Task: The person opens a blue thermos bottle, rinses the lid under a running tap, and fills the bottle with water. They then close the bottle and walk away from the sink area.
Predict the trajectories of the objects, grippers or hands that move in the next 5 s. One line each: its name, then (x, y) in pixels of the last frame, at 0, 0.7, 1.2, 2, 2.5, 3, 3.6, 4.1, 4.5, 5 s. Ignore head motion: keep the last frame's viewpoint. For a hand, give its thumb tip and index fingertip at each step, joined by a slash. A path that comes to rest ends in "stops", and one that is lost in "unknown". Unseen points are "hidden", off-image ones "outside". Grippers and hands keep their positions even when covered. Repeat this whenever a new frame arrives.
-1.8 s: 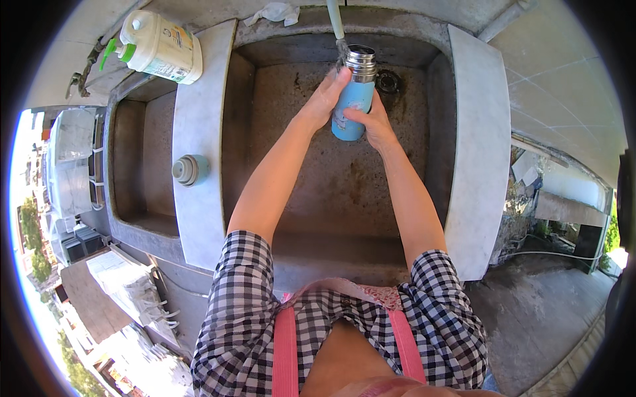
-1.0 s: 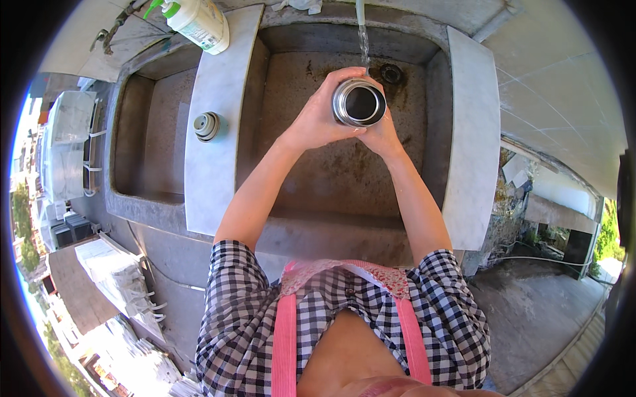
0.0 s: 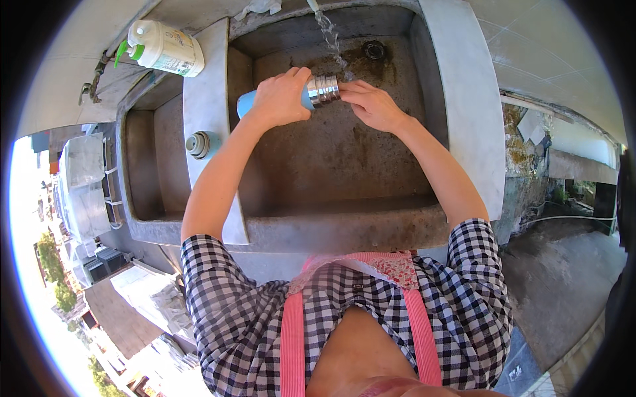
blue steel thermos bottle: (290, 98) (285, 74) (293, 101) (284, 98) (271, 122) (255, 134) (246, 144) (244, 129) (270, 100) (270, 95)
left hand: (302, 111)/(304, 78) (287, 86)/(312, 57) (308, 124)/(315, 84) (314, 105)/(267, 66) (309, 125)/(239, 87) (298, 132)/(213, 101) (294, 140)/(205, 108) (282, 129)/(210, 98) (303, 102)/(269, 81) (287, 103)/(282, 79)
right hand: (351, 106)/(335, 97) (342, 73)/(343, 80) (328, 99)/(328, 104) (400, 134)/(391, 126) (396, 160)/(388, 156) (385, 162)/(378, 158) (380, 162)/(374, 158) unknown

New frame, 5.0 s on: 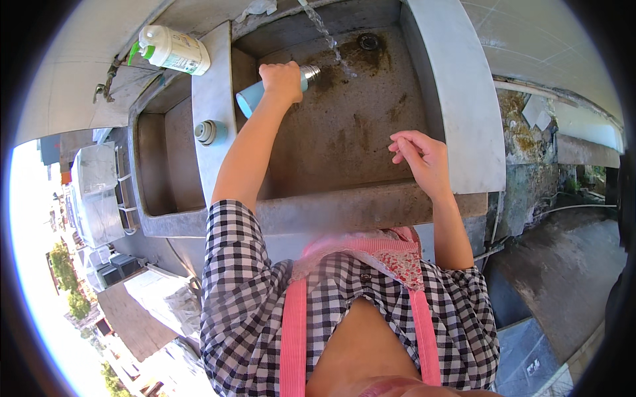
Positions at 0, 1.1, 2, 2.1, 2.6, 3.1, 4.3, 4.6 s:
blue steel thermos bottle: (275, 89) (316, 54) (291, 76) (311, 77) (303, 109) (315, 111) (271, 88) (302, 113)
left hand: (292, 96)/(285, 74) (329, 55)/(309, 40) (313, 84)/(277, 62) (329, 82)/(294, 63) (320, 96)/(306, 90) (328, 129)/(314, 88) (282, 101)/(310, 69) (315, 121)/(321, 86)
right hand: (400, 140)/(393, 138) (396, 135)/(391, 134) (400, 143)/(394, 142) (400, 147)/(394, 146) (415, 152)/(406, 148) (385, 126)/(366, 101) (335, 140)/(316, 116) (366, 114)/(338, 106)

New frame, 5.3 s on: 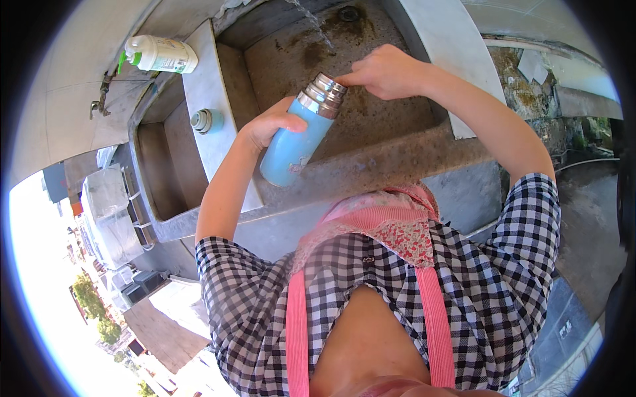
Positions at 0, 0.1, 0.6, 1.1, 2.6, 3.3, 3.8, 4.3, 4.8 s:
blue steel thermos bottle: (301, 132) (302, 136) (315, 142) (300, 110) (312, 28) (308, 31) (311, 31) (306, 61) (309, 71)
left hand: (305, 131)/(328, 112) (300, 115)/(332, 114) (287, 104)/(349, 114) (311, 77)/(310, 89) (320, 23)/(300, 13) (317, 31)/(290, 19) (316, 30)/(292, 18) (322, 59)/(291, 47) (312, 70)/(292, 61)
right hand: (364, 84)/(329, 88) (359, 102)/(336, 95) (347, 84)/(346, 94) (408, 92)/(403, 100) (396, 98)/(393, 105) (396, 102)/(394, 109) (400, 105)/(397, 113) (416, 91)/(412, 98) (423, 79)/(417, 85)

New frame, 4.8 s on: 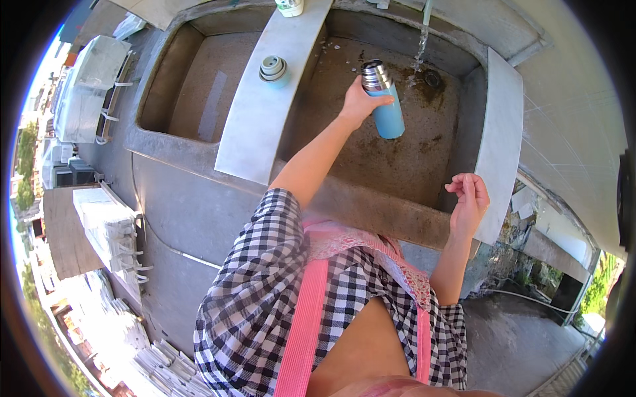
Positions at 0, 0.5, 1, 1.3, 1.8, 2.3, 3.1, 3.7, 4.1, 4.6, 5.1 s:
blue steel thermos bottle: (384, 101) (391, 116) (375, 91) (357, 80) (352, 93) (259, 134) (208, 268) (251, 301) (243, 292) (273, 317) (279, 316)
grey thermos stopper: (271, 67) (271, 67) (271, 67) (271, 67) (271, 67) (271, 67) (278, 48) (284, 33) hidden hidden hidden
left hand: (388, 103)/(375, 82) (383, 92)/(393, 88) (377, 108)/(405, 81) (365, 98)/(403, 89) (367, 116)/(389, 105) (291, 146)/(297, 124) (215, 256)/(202, 252) (257, 293)/(250, 291) (251, 282)/(243, 280) (276, 304)/(268, 305) (284, 304)/(275, 308)
right hand: (469, 177)/(461, 178) (446, 127)/(443, 146) (416, 103)/(402, 111) (395, 105)/(390, 108) (384, 126)/(385, 138) (394, 120)/(399, 99) (305, 52)/(313, 32) (320, 28)/(326, 15) (386, 30)/(381, 27) (405, 25)/(400, 25) (423, 25)/(417, 27)

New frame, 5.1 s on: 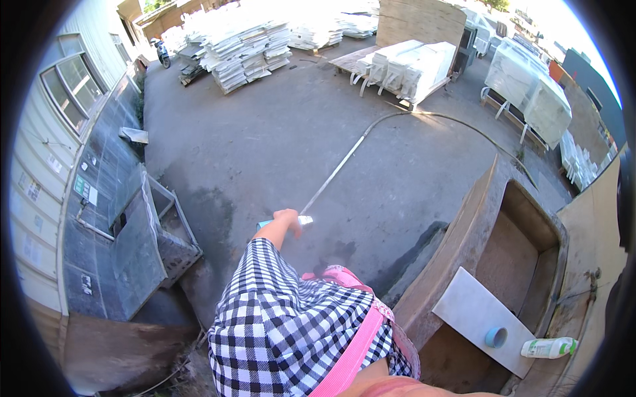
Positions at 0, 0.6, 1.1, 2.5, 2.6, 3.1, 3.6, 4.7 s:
blue steel thermos bottle: (284, 223) (283, 223) (283, 223) (292, 224) (291, 224) (295, 222) (292, 223) (340, 240)
left hand: (295, 237)/(292, 222) (294, 235)/(290, 222) (292, 235)/(286, 222) (296, 234)/(293, 218) (295, 232)/(291, 217) (301, 231)/(297, 218) (300, 230)/(297, 216) (342, 248)/(341, 236)

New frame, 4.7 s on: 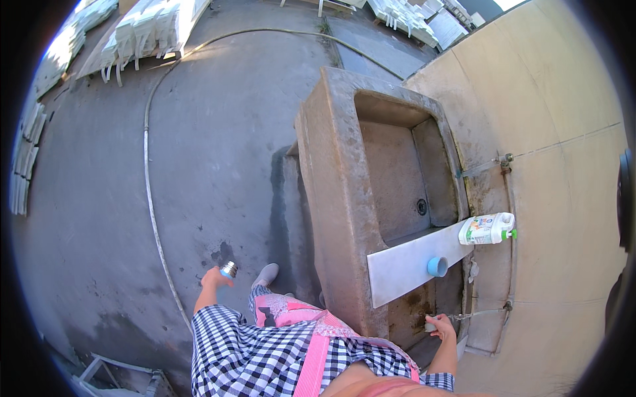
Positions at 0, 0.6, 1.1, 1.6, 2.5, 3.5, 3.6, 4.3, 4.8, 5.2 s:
blue steel thermos bottle: (223, 278) (201, 263) (202, 263) (185, 261) (205, 267) (441, 297) (440, 297) (443, 311) (446, 301) (446, 299)
grey thermos stopper: (430, 327) (432, 306) hidden hidden (443, 307) hidden hidden outside (457, 380) (505, 333)
blue thermos cup lid: (437, 266) (437, 266) (442, 265) (457, 311) (461, 304) (474, 322) (476, 329) (454, 387) (469, 367) (523, 324)
left hand: (232, 286)/(219, 271) (212, 265)/(209, 252) (213, 267)/(208, 250) (198, 265)/(194, 247) (224, 261)/(217, 234) (440, 306)/(455, 284) (442, 306)/(455, 285) (454, 310)/(456, 297) (448, 310)/(464, 291) (450, 308)/(464, 287)
right hand: (427, 316)/(433, 319) (428, 299)/(436, 292) (435, 277)/(437, 275) (449, 311)/(450, 312) (457, 310)/(453, 297) (464, 322)/(468, 323) (465, 330)/(467, 331) (442, 395)/(440, 394) (454, 374)/(460, 374) (514, 329)/(511, 324)

